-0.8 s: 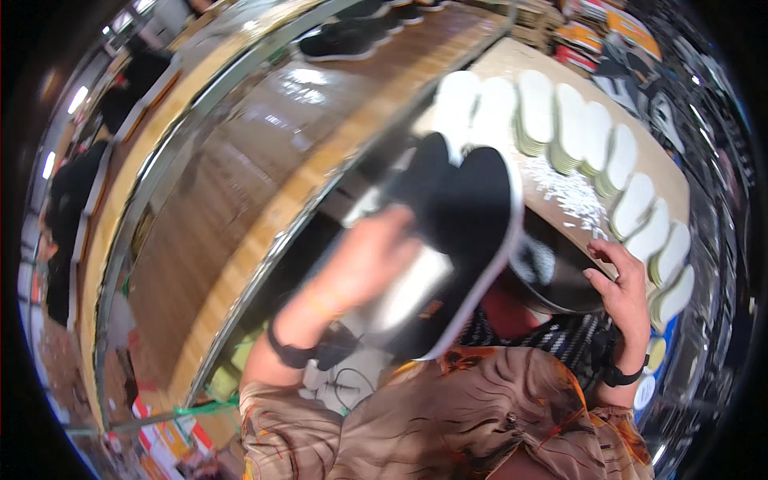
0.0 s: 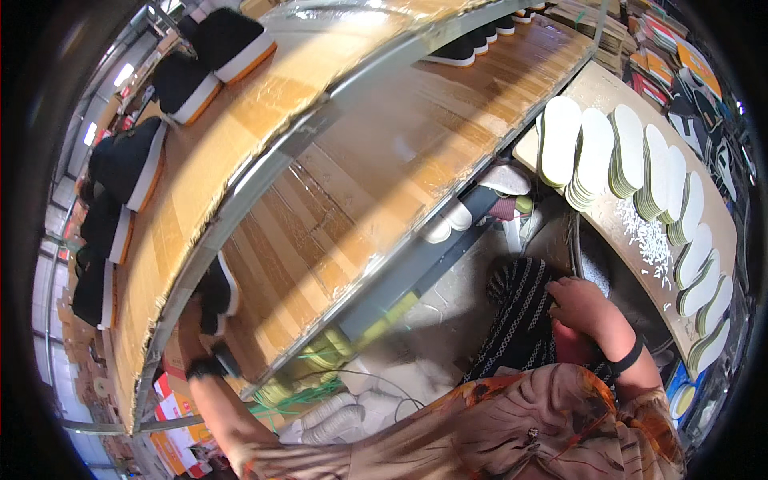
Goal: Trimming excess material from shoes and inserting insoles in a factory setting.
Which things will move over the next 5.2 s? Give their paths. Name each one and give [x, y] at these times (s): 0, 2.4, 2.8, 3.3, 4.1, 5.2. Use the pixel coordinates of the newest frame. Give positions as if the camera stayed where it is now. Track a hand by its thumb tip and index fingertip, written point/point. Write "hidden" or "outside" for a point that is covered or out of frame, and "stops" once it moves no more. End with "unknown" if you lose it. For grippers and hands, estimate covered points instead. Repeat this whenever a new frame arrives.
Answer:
left hand: [192, 280]/[189, 276] [602, 308]/[598, 303] [605, 301]/[596, 300] [608, 314]/[595, 310] [601, 313]/[594, 310] [606, 310]/[595, 308]
right hand: [554, 311]/[552, 294] [607, 395]/[603, 385] [548, 360]/[561, 337] [550, 354]/[561, 332] [549, 360]/[558, 340] [550, 349]/[555, 332]

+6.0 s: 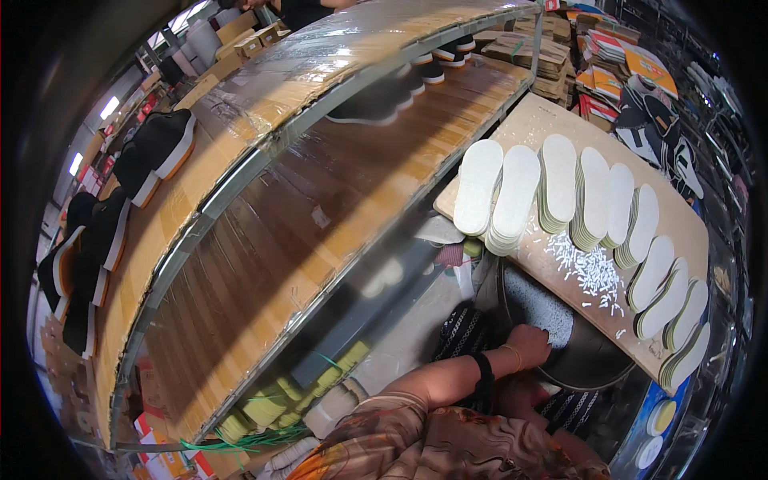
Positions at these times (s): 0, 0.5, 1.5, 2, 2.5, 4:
left hand: [549, 347]/[537, 345] [544, 346]/[534, 339] [523, 326]/[512, 318] [531, 342]/[521, 337] [582, 364]/[587, 347] [519, 328]/[516, 330]
right hand: [494, 398]/[496, 386] [516, 409]/[511, 393] unknown

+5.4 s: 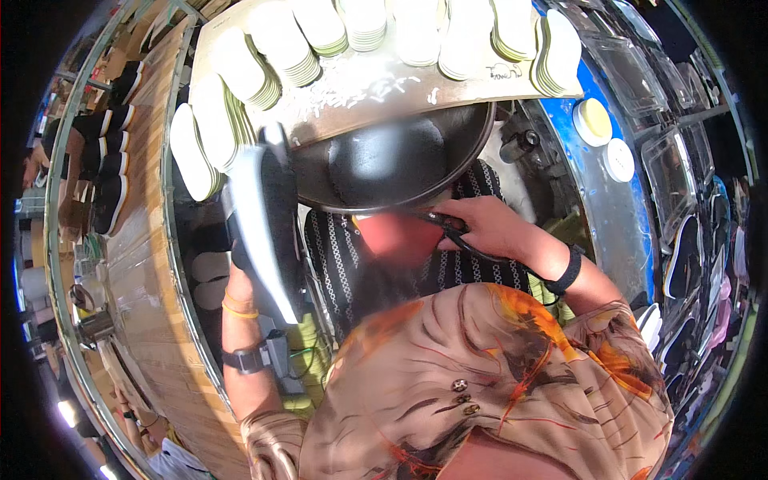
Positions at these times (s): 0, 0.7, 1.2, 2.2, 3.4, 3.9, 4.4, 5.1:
pair of black shoes with black soles: [262, 222] [250, 229] [251, 238] [187, 466] stops
pair of black shoes with orange soles: hidden hidden hidden hidden hidden hidden [690, 186] [343, 169]
black-handled scissors: [446, 224] [402, 227] [393, 242] [402, 228] hidden hidden hidden [330, 286]
left hand: [259, 250]/[264, 234] [289, 262]/[308, 246] [241, 230]/[266, 197] [206, 332]/[198, 318] [388, 190]/[384, 189] [384, 183]/[379, 187] [387, 187]/[388, 176] [306, 207]/[333, 199]
right hand: [443, 249]/[433, 211] [406, 257]/[391, 218] [399, 274]/[377, 245] [405, 243]/[386, 222] unknown

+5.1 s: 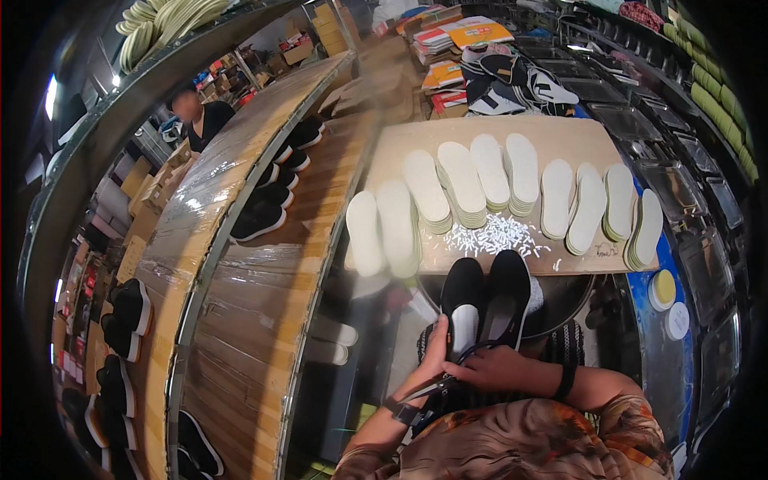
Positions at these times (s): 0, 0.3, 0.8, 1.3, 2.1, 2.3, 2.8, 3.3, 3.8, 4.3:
pair of black shoes with orange soles: [485, 302] [493, 295] [493, 288] [493, 284] [496, 287] [496, 289] [500, 285] [481, 298] [457, 333] [455, 341]
black-handled scissors: [442, 382] [460, 365] [512, 328] [602, 278] [540, 298] [543, 297] [548, 290] [554, 297] [536, 330] [547, 329]
left hand: [442, 320]/[461, 323] [462, 313]/[456, 306] [470, 303]/[449, 288] [513, 307]/[482, 305] [505, 312]/[497, 315] [498, 310]/[498, 311] [507, 305]/[505, 307] [455, 321]/[454, 319] [427, 351]/[430, 340] [420, 352]/[429, 341]
right hand: [474, 378]/[448, 367] [491, 374]/[473, 354] [513, 344]/[517, 314] [586, 289]/[592, 273] [534, 316]/[542, 287] [537, 309]/[543, 282] [541, 303]/[547, 279] [547, 303]/[544, 290] [532, 334]/[527, 323] [537, 337]/[536, 301]

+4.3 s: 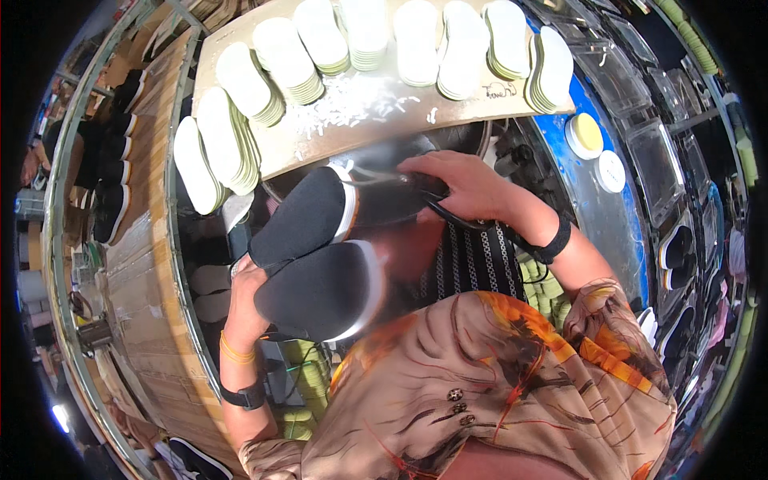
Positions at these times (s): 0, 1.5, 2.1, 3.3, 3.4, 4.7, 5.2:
pair of black shoes with orange soles: [318, 252] [277, 210] [170, 345] [239, 234] [258, 220] [338, 175] [338, 175]
black-handled scissors: [434, 202] [391, 236] [425, 186] [606, 235] [613, 240] hidden hidden
white and green insole: hidden hidden hidden hidden hidden [184, 152] [136, 161]
white and green insole: hidden hidden hidden hidden hidden [203, 125] [191, 83]
left hand: [280, 284]/[287, 265] [331, 246]/[332, 235] [177, 366]/[177, 372] [252, 199]/[278, 193] [258, 199]/[284, 192] [215, 195]/[208, 175] [136, 193]/[140, 186]
right hand: [423, 216]/[407, 167] [408, 260]/[399, 222] [411, 211]/[399, 191] [612, 245]/[626, 241] [612, 245]/[626, 242] [237, 174]/[232, 166] [262, 46]/[243, 36]

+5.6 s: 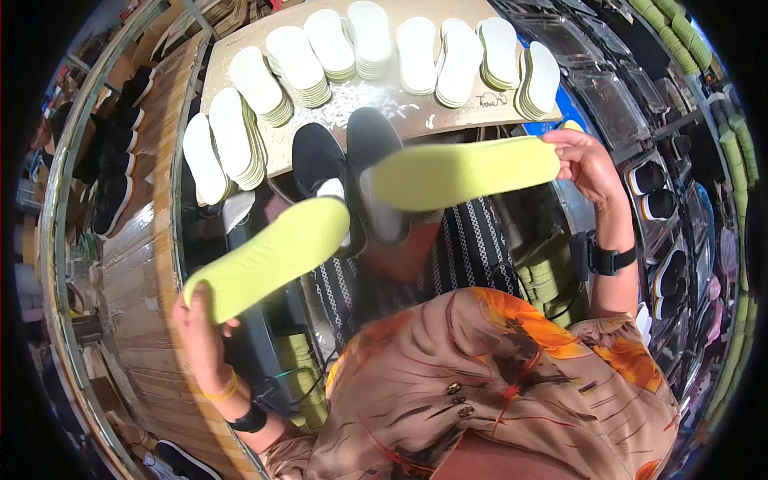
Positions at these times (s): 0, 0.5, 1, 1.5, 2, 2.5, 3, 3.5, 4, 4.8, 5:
white and green insole: [269, 258] [348, 255] [324, 239] [327, 241] [340, 233] [341, 252] [334, 248] [330, 224] [335, 210] hidden hidden
white and green insole: [468, 172] [393, 264] [374, 234] [378, 249] [387, 231] [385, 200] [385, 200] [384, 199] [386, 193] hidden hidden
left hand: [197, 282]/[210, 281] [382, 330]/[377, 302] [339, 291]/[319, 268] [339, 324]/[334, 285] [346, 311]/[347, 275] [364, 338]/[362, 303] [352, 320]/[354, 288] [329, 265]/[335, 239] [351, 241]/[346, 242] [355, 244]/[357, 218] [359, 235]/[357, 217]
right hand: [556, 148]/[542, 139] [426, 325]/[394, 318] [418, 288]/[386, 276] [412, 309]/[405, 302] [407, 271]/[391, 259] [382, 285]/[356, 264] [372, 263]/[350, 236] [402, 253]/[383, 233] [399, 250]/[401, 243] [405, 236]/[390, 208] [408, 234]/[392, 209]

